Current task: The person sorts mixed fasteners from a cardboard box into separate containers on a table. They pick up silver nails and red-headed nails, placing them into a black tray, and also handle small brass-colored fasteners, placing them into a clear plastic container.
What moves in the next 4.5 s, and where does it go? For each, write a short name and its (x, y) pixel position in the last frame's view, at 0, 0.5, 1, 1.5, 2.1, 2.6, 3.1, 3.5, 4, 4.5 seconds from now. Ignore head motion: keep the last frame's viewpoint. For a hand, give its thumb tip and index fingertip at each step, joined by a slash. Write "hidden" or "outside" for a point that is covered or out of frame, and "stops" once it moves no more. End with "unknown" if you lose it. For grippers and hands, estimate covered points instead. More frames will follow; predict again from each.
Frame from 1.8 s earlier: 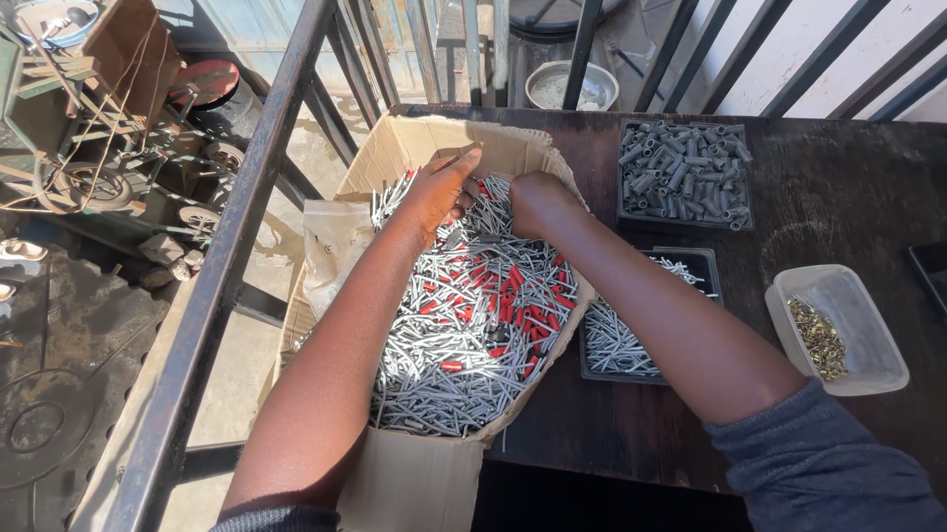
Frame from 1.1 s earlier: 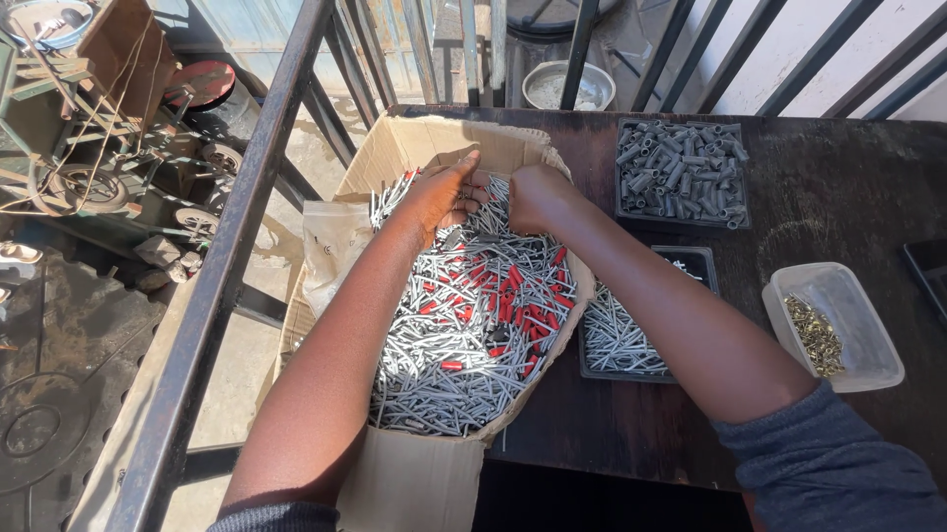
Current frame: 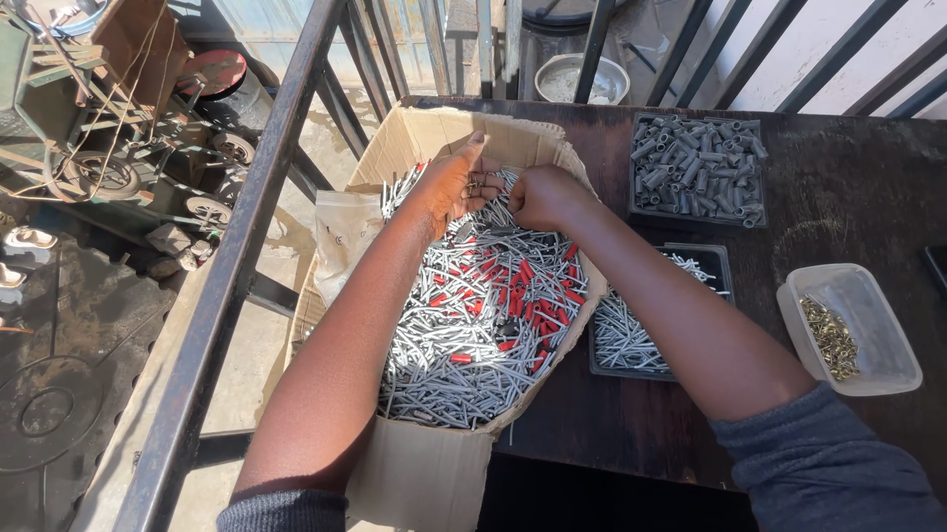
small bunch of brass fasteners: (465, 198) (470, 198) (485, 207) (601, 232) hidden hidden hidden hidden hidden hidden
left hand: (485, 131)/(500, 169) (486, 130)/(505, 171) (509, 146)/(521, 193) (639, 209)/(636, 221) (938, 253)/(866, 282) (778, 333)/(769, 277) (478, 183)/(485, 175) (469, 181)/(476, 172) (456, 178)/(467, 170) (517, 243)/(509, 225)
right hand: (515, 218)/(514, 214) (516, 218)/(516, 222) (520, 187)/(530, 190) (729, 349)/(738, 304) (936, 363)/outside (885, 348)/(894, 323) (671, 283)/(665, 253) (531, 183)/(519, 177) (517, 212)/(512, 189) (512, 195)/(505, 176)

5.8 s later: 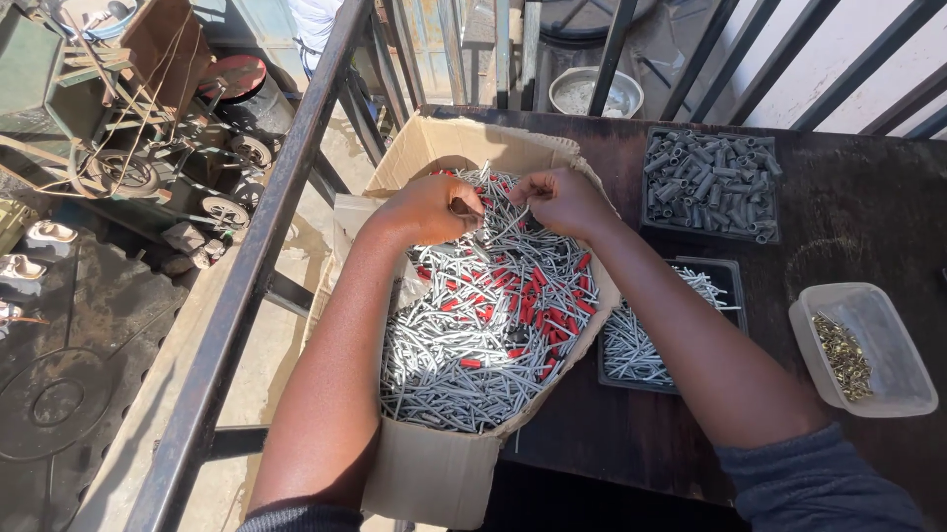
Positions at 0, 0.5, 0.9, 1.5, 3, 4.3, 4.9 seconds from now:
handful of grey wall plugs: (539, 194) (532, 212) (540, 184) (545, 189) (504, 232) (532, 193) (534, 191)
handful of grey wall plugs: (459, 207) (489, 226) (471, 207) (452, 182) (435, 214) (456, 189) (453, 185)
left hand: (480, 226)/(482, 217) (503, 242)/(505, 229) (479, 213)/(489, 212) (458, 193)/(459, 193) (445, 241)/(456, 226) (497, 213)/(489, 200) (488, 195)/(488, 192)
right hand: (529, 200)/(513, 198) (537, 228)/(531, 217) (534, 196)/(522, 180) (527, 193)/(524, 192) (479, 261)/(481, 245) (496, 195)/(498, 186) (503, 188)/(504, 184)

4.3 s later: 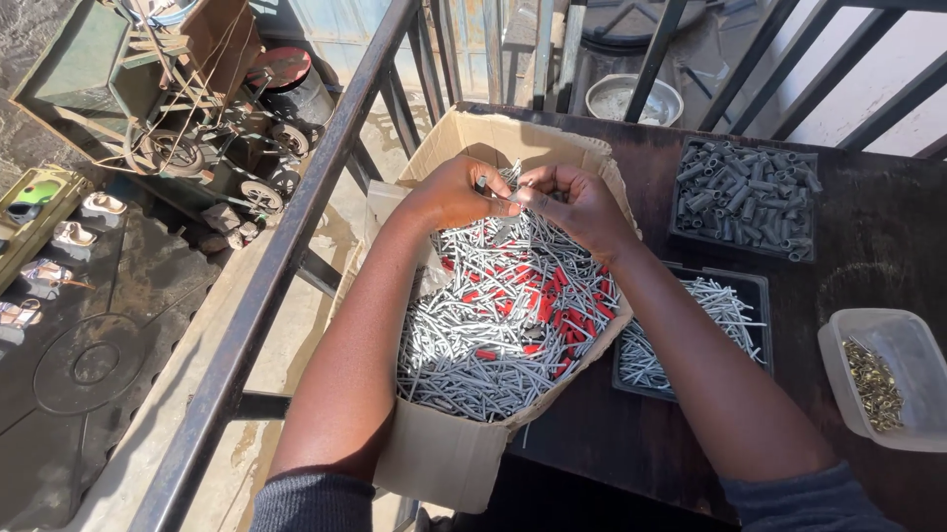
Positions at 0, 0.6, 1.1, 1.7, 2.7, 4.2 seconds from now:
handful of grey wall plugs: (556, 194) (559, 192) (547, 199) (553, 197) (604, 199) hidden
handful of grey wall plugs: (482, 185) (480, 181) (462, 179) (482, 191) (496, 185) hidden
left hand: (521, 211)/(514, 198) (513, 193)/(513, 190) (486, 197)/(489, 187) (500, 212)/(495, 204) (516, 197)/(525, 189) (764, 165)/(784, 142)
right hand: (521, 193)/(524, 184) (528, 187)/(530, 183) (528, 211)/(524, 199) (554, 180)/(541, 176) (597, 173)/(594, 166) outside/(897, 102)

